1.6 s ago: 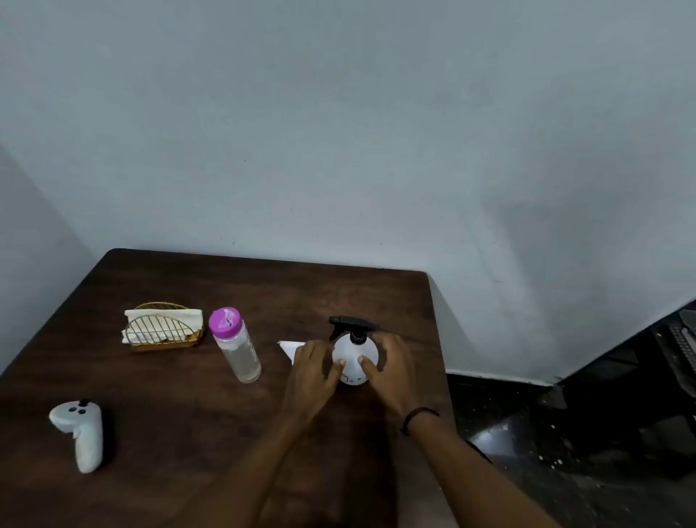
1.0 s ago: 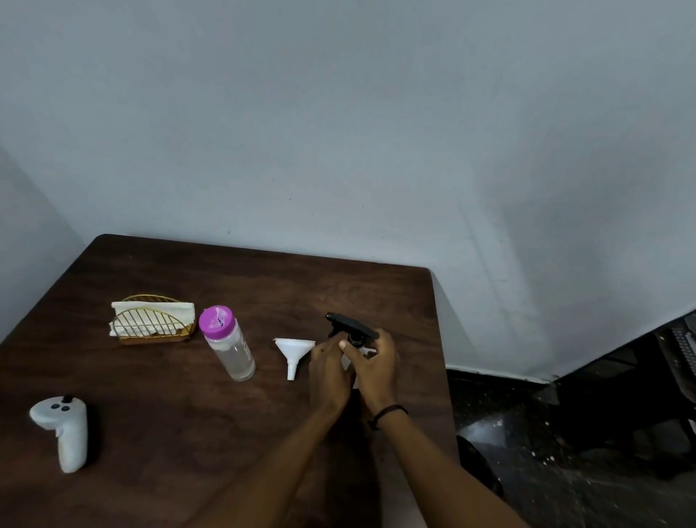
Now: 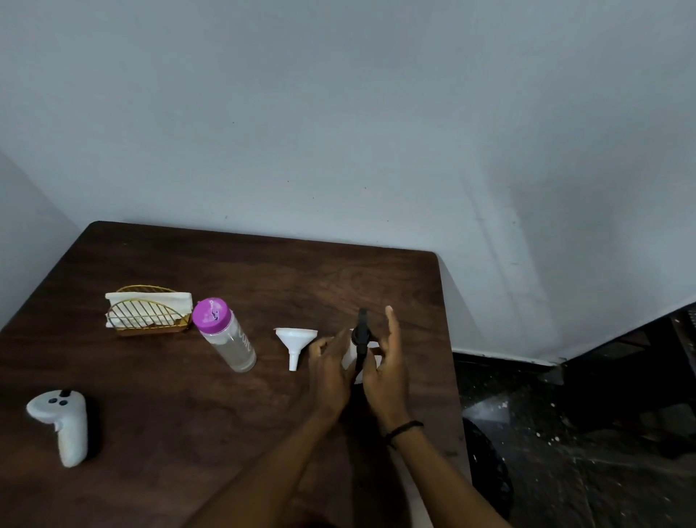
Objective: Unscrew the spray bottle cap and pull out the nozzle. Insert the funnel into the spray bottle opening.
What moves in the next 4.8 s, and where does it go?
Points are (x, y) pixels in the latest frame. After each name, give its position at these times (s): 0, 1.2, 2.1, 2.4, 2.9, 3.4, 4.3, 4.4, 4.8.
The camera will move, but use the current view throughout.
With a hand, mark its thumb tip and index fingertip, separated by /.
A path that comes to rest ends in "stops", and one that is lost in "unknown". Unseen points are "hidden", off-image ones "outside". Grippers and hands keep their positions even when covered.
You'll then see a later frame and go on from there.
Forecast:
black spray nozzle with tube: (362, 330) (358, 329) (454, 253) (418, 331) (413, 346) (424, 346) stops
white plastic funnel: (295, 342) (295, 342) (295, 342) (295, 342) (295, 342) (295, 342) (290, 340) (289, 336) (323, 310)
left hand: (356, 351)/(356, 332) (355, 355)/(357, 338) (370, 356)/(353, 333) (371, 355)/(353, 331) (372, 358)/(351, 331) (303, 364)/(300, 358) (288, 359)/(285, 332) (291, 352)/(284, 328) (312, 336)/(294, 303)
right hand: (363, 346)/(385, 310) (360, 344)/(364, 315) (443, 273)/(465, 263) (417, 347)/(430, 344) (411, 360)/(427, 356) (368, 342)/(374, 331) (294, 347)/(303, 329) (286, 342)/(299, 324) (309, 330)/(343, 287)

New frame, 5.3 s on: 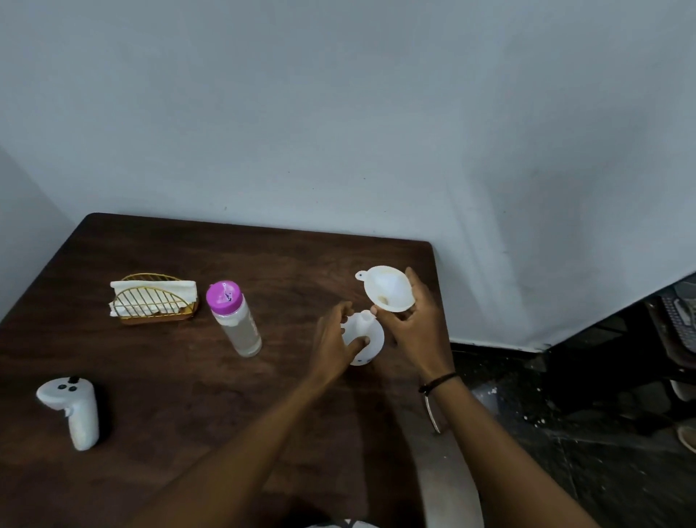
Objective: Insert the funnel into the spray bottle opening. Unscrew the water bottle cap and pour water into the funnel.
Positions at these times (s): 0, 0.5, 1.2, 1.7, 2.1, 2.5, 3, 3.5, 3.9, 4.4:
white plastic funnel: (387, 290) (385, 293) (371, 304) stops
left hand: (372, 337)/(352, 309) (369, 333)/(354, 320) (365, 332)/(357, 319) (369, 334)/(353, 321) (285, 315)/(286, 304) (239, 327)/(196, 302) (245, 324)/(223, 304) (242, 329)/(232, 307) (244, 327)/(227, 308) (246, 333)/(227, 309)
right hand: (373, 309)/(408, 269) (371, 313)/(403, 273) (361, 324)/(386, 285) (371, 336)/(398, 283) (311, 297)/(313, 276) (214, 315)/(228, 279) (205, 315)/(224, 289) (198, 329)/(212, 280) (210, 316)/(223, 266) (203, 314)/(229, 261)

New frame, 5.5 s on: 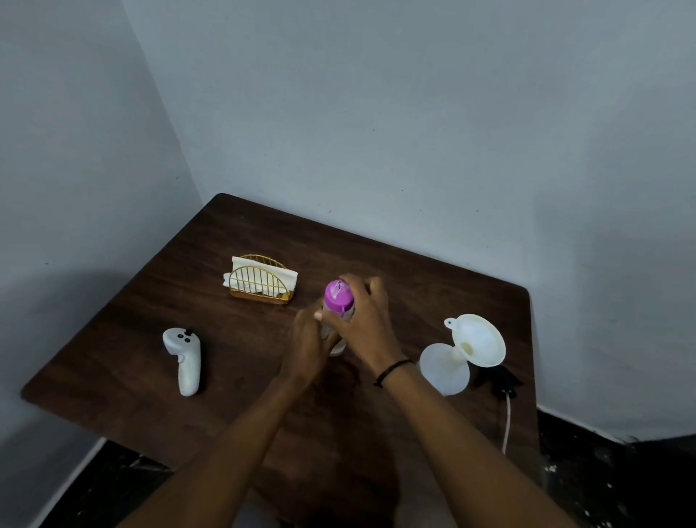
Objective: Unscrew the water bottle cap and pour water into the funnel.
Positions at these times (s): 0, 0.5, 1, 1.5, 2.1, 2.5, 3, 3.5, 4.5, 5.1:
clear water bottle: (335, 329) (337, 318) (337, 317) (336, 317) (339, 319) (390, 345) (519, 401) (535, 404) (550, 409) (555, 409)
purple bottle cap: (338, 295) (384, 292) (369, 325) (354, 324) stops
left hand: (344, 326)/(336, 301) (352, 326)/(336, 301) (351, 327)/(330, 301) (350, 327)/(326, 299) (349, 324)/(334, 303) (395, 353)/(384, 324) (433, 320)/(435, 318) (457, 313)/(454, 331) (451, 319)/(449, 331) (452, 320)/(449, 332)
right hand: (317, 314)/(340, 276) (371, 288)/(378, 276) (378, 317)/(370, 313) (361, 331)/(355, 320) (331, 336)/(348, 301) (367, 350)/(387, 321) (500, 390)/(523, 370) (507, 385)/(532, 374) (505, 381)/(527, 357) (510, 382)/(530, 358)

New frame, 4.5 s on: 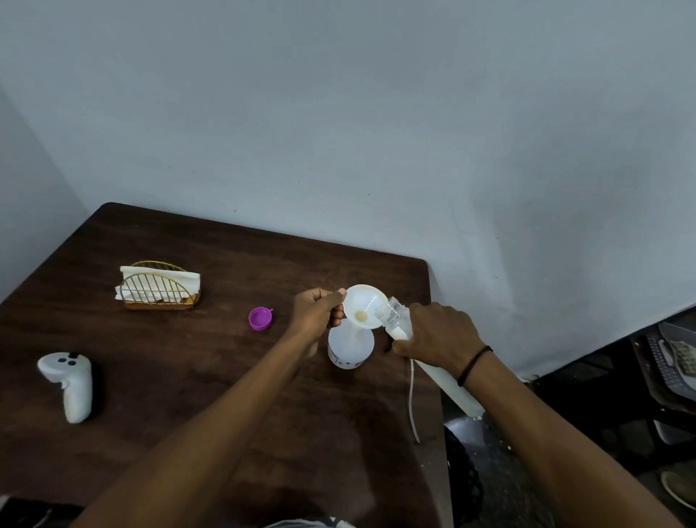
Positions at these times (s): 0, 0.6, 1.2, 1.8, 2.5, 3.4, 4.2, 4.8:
clear water bottle: (428, 354) (431, 353) (432, 353) (433, 352) (435, 353) (437, 351) (437, 345) (435, 335)

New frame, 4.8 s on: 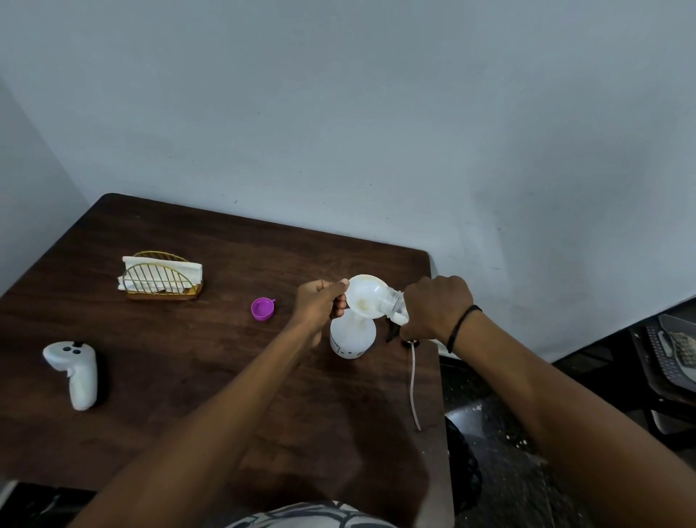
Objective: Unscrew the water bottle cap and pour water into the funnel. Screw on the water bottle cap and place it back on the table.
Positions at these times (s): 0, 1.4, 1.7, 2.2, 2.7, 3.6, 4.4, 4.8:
clear water bottle: (437, 323) (426, 308) (359, 341) (258, 307) (233, 313) (247, 296) (264, 310) (269, 308)
purple bottle cap: (263, 308) (263, 308) (263, 308) (263, 308) (263, 308) (238, 263) (253, 282) (262, 278)
left hand: (346, 283)/(346, 294) (345, 279)/(344, 293) (328, 288)/(328, 295) (277, 323)/(271, 299) (251, 328)/(233, 300) (262, 311)/(256, 286) (275, 313)/(276, 311) (282, 310)/(278, 293)
right hand: (400, 326)/(414, 303) (391, 310)/(413, 292) (336, 328)/(370, 303) (258, 295)/(267, 281) (253, 323)/(250, 292) (234, 282)/(245, 257) (241, 275)/(257, 269) (260, 289)/(263, 265)

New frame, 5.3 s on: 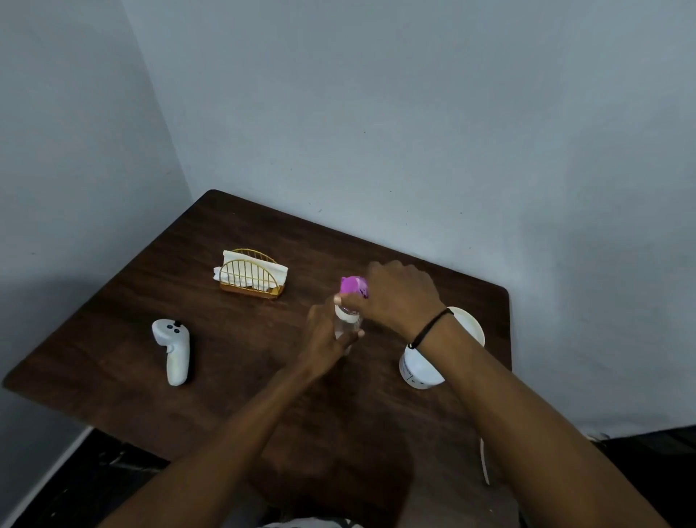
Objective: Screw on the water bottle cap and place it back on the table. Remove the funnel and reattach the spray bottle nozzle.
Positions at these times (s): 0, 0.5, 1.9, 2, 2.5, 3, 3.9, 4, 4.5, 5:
white plastic funnel: (465, 328) (465, 328) (465, 328) (465, 328) (464, 316) (384, 296) (360, 324) (360, 325) (350, 323) (350, 323)
clear water bottle: (347, 320) (319, 297) (314, 301) stops
purple bottle cap: (352, 287) (319, 271) stops
left hand: (362, 328)/(352, 309) (335, 306)/(321, 283) (402, 311)/(402, 320) (419, 304)/(420, 305) (434, 296)/(434, 298) (356, 285)/(362, 291) (351, 304)/(342, 303) (352, 304)/(337, 299) (418, 340)/(418, 315) (447, 361)/(432, 339)
right hand: (342, 298)/(371, 284) (324, 291)/(319, 258) (489, 327)/(493, 317) (482, 333)/(483, 323) (492, 319)/(495, 321) (380, 302)/(397, 293) (364, 309)/(376, 319) (364, 308)/(373, 313) (503, 347)/(509, 350) (479, 377)/(491, 382)

